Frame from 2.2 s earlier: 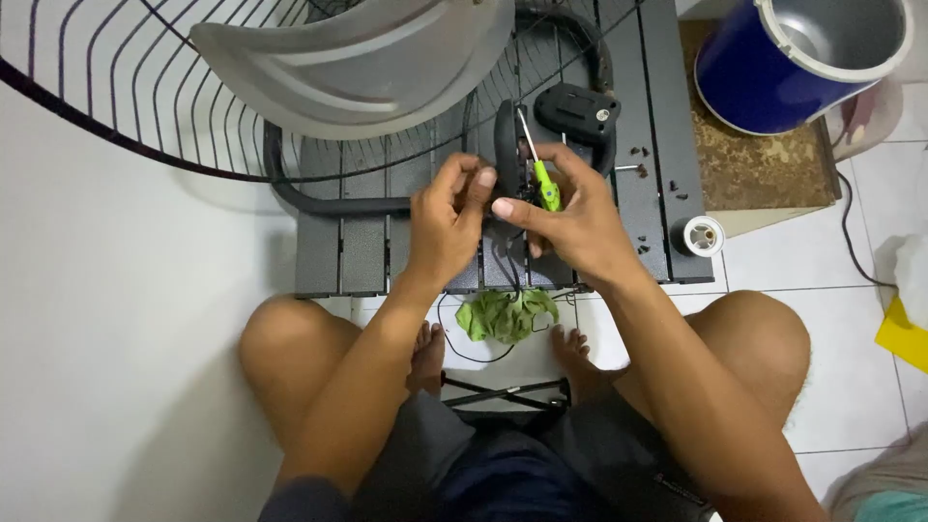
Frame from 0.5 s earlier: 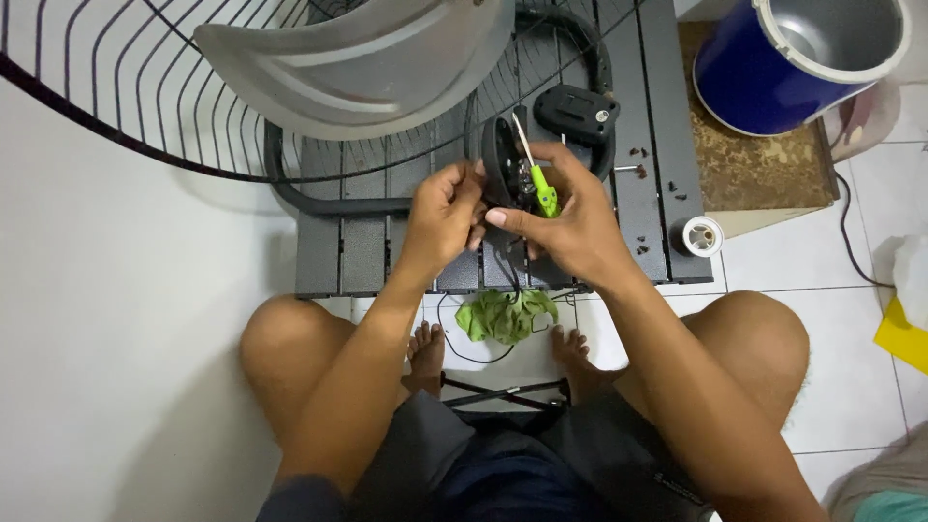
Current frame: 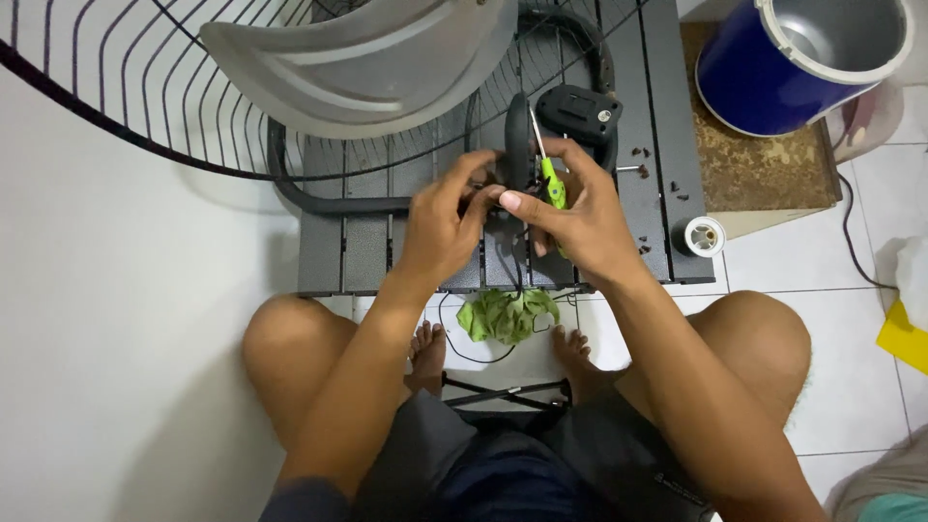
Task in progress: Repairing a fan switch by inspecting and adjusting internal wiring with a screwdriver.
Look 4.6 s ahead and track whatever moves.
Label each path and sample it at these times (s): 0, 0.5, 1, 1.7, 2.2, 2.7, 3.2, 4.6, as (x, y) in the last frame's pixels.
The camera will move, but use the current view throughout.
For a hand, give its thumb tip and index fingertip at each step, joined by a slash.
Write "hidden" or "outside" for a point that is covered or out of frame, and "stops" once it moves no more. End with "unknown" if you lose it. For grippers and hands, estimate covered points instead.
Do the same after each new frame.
black fan switch housing with wires: (519, 149) (508, 163) (505, 156) (514, 147) (512, 147) (508, 154) (494, 143) (485, 145)
green-handled screwdriver: (550, 174) (540, 180) (540, 175) (548, 170) (546, 170) (542, 176) (541, 177) (585, 153)
left hand: (499, 187)/(499, 153) (479, 170)/(492, 204) (479, 167)/(488, 186) (493, 176)/(497, 160) (483, 165)/(494, 158) (482, 168)/(497, 182) (460, 153)/(481, 145) (483, 160)/(490, 149)
right hand: (510, 200)/(523, 150) (498, 214)/(514, 147) (499, 210)/(516, 149) (507, 198)/(525, 143) (507, 200)/(523, 141) (499, 209)/(519, 146) (499, 209)/(525, 138) (545, 173)/(547, 147)

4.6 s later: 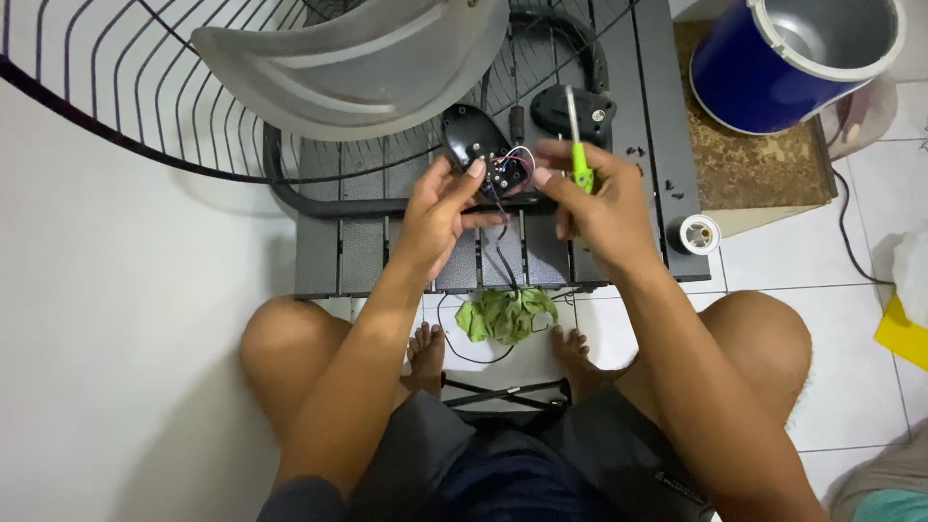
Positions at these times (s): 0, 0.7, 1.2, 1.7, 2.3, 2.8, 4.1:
black fan switch housing with wires: (481, 149) (478, 148) (470, 147) (469, 163) (469, 163) (470, 168) (486, 172)
green-handled screwdriver: (580, 157) (590, 154) (551, 174) (579, 178) (570, 167) (567, 207) (559, 195)
left hand: (479, 164)/(487, 153) (469, 167)/(471, 151) (463, 160)/(471, 151) (476, 181)/(462, 158) (473, 178)/(466, 165) (468, 169)/(469, 162) (512, 200)/(475, 139)
right hand: (541, 176)/(543, 151) (567, 163)/(558, 172) (521, 203)/(518, 174) (538, 182)/(531, 166) (539, 181)/(541, 164) (530, 235)/(522, 219) (515, 203)/(518, 202)

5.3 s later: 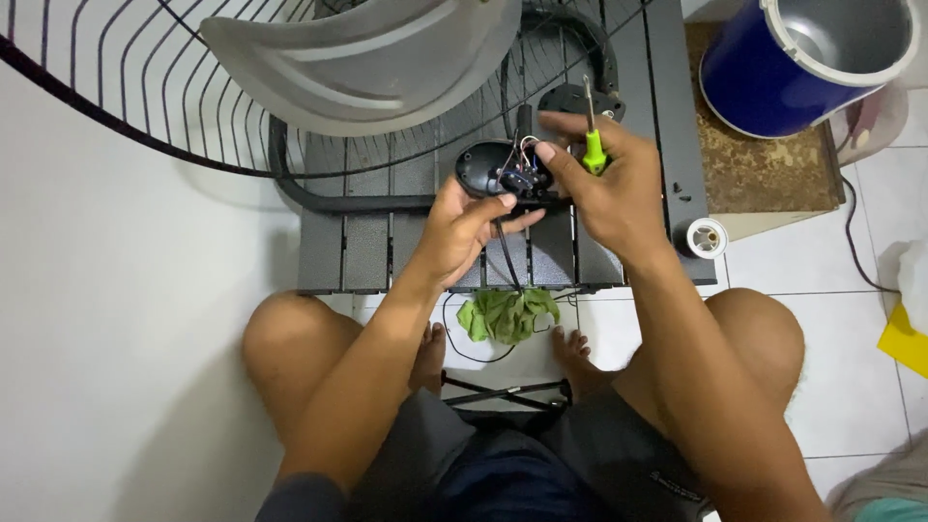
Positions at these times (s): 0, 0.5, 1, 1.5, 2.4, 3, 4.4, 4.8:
black fan switch housing with wires: (505, 171) (498, 171) (498, 172) (498, 173) (484, 163) (488, 162) (489, 168) (481, 163)
green-handled screwdriver: (593, 141) (558, 156) (564, 153) (560, 149) (576, 195) (562, 210) (566, 204) (565, 202)
black power cord: (508, 255) (508, 255) (508, 255) (508, 255) (508, 255) (522, 260) (526, 250) (520, 245)
left hand: (510, 203)/(505, 168) (511, 201)/(507, 170) (500, 190)/(501, 167) (501, 163)/(506, 162) (483, 147)/(490, 127) (481, 156)/(489, 123) (475, 161)/(485, 127) (493, 172)/(480, 126)
right hand: (540, 150)/(541, 122) (531, 157)/(516, 143) (529, 158)/(524, 145) (534, 159)/(521, 147) (538, 218)/(539, 216) (513, 230)/(512, 227) (523, 200)/(517, 209) (522, 213)/(512, 202)

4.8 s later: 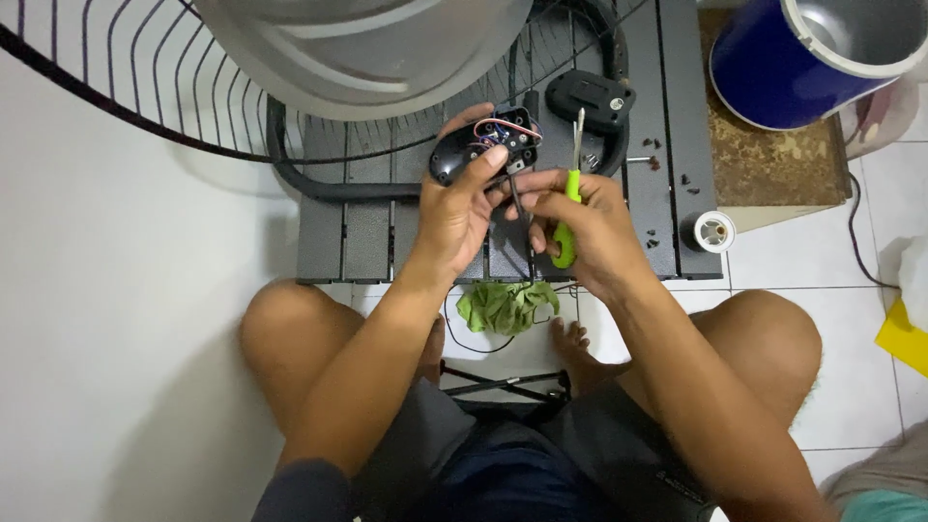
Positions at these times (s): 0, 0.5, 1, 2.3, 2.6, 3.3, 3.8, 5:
black fan switch housing with wires: (486, 145) (477, 147) (484, 142) (483, 148) (477, 145) (476, 127) (480, 136) (473, 147)
green-handled screwdriver: (573, 187) (565, 197) (572, 189) (754, 144) (793, 151) (668, 155) (618, 148) (595, 137)
left hand: (499, 155)/(484, 106) (489, 152)/(473, 110) (512, 167)/(484, 99) (507, 176)/(495, 112) (500, 172)/(484, 109) (498, 152)/(476, 91) (506, 167)/(487, 93) (441, 119)/(467, 114)
right hand: (528, 198)/(517, 187) (522, 212)/(512, 205) (524, 199)/(519, 202) (698, 142)/(682, 139) (746, 119)/(729, 121) (618, 149)/(602, 151) (561, 156)/(559, 135) (542, 136)/(538, 120)

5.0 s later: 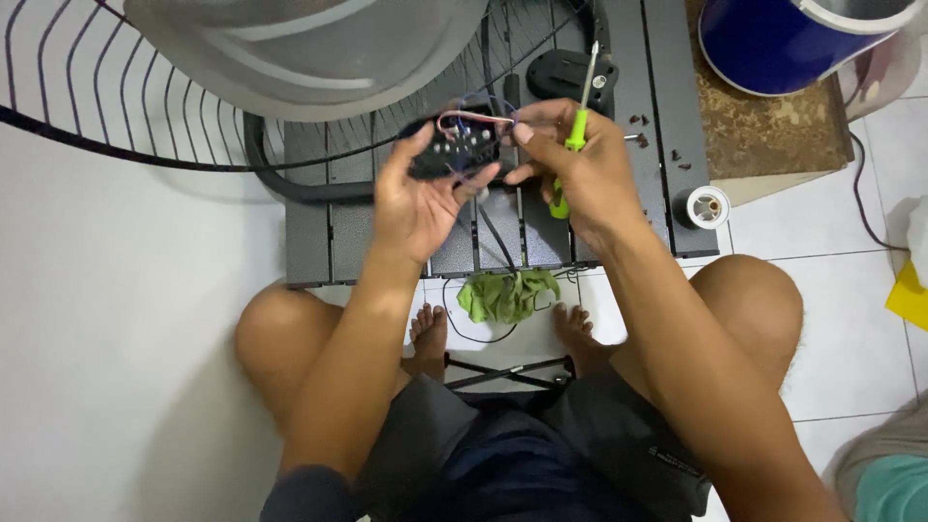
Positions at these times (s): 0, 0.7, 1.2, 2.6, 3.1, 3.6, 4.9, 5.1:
green-handled screwdriver: (577, 130) (569, 140) (557, 152) (557, 144) (576, 130) (554, 133) (539, 145) (553, 131)
left hand: (422, 121)/(450, 115) (432, 133)/(450, 121) (437, 136)/(449, 135) (471, 138)/(473, 123) (463, 142)/(474, 120) (472, 142)/(470, 126) (488, 155)/(470, 107) (472, 145)/(462, 106)
right hand: (523, 133)/(520, 117) (528, 135)/(523, 122) (516, 142)/(511, 147) (502, 149)/(501, 133) (534, 148)/(518, 118) (521, 146)/(506, 116) (535, 159)/(512, 142) (511, 156)/(505, 134)

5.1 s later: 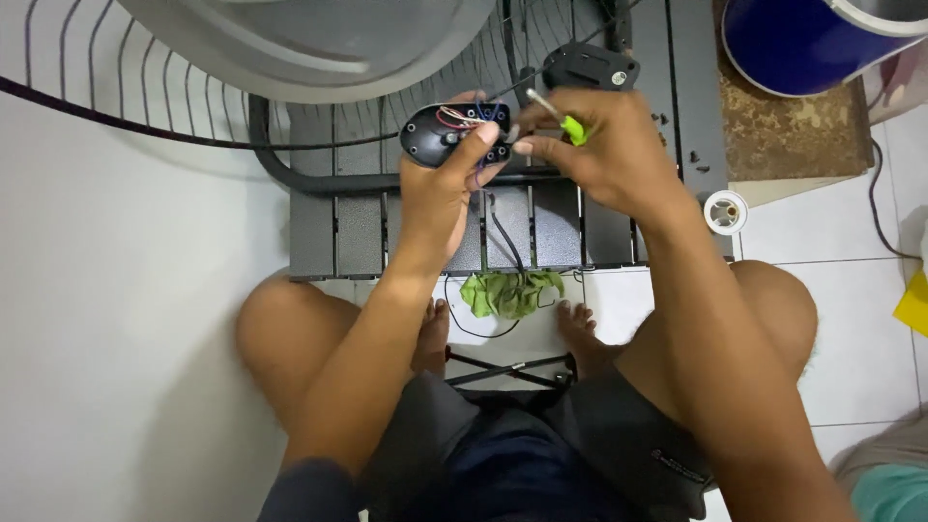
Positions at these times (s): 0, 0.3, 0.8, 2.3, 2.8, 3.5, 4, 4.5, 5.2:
green-handled screwdriver: (568, 125) (566, 133) (564, 140) (560, 150) (555, 155) (563, 153) (553, 166) (548, 174) (549, 176)
left hand: (485, 136)/(475, 96) (485, 133)/(476, 97) (431, 114)/(483, 102) (441, 121)/(452, 97) (460, 144)/(451, 92) (482, 154)/(450, 100) (479, 146)/(457, 108) (482, 150)/(465, 119) (471, 129)/(459, 121)
right hand: (525, 149)/(519, 126) (523, 148)/(525, 143) (527, 147)/(519, 137) (525, 162)/(528, 153) (541, 166)/(526, 145) (516, 167)/(521, 156) (514, 165)/(504, 113) (516, 166)/(499, 104) (520, 164)/(495, 126)

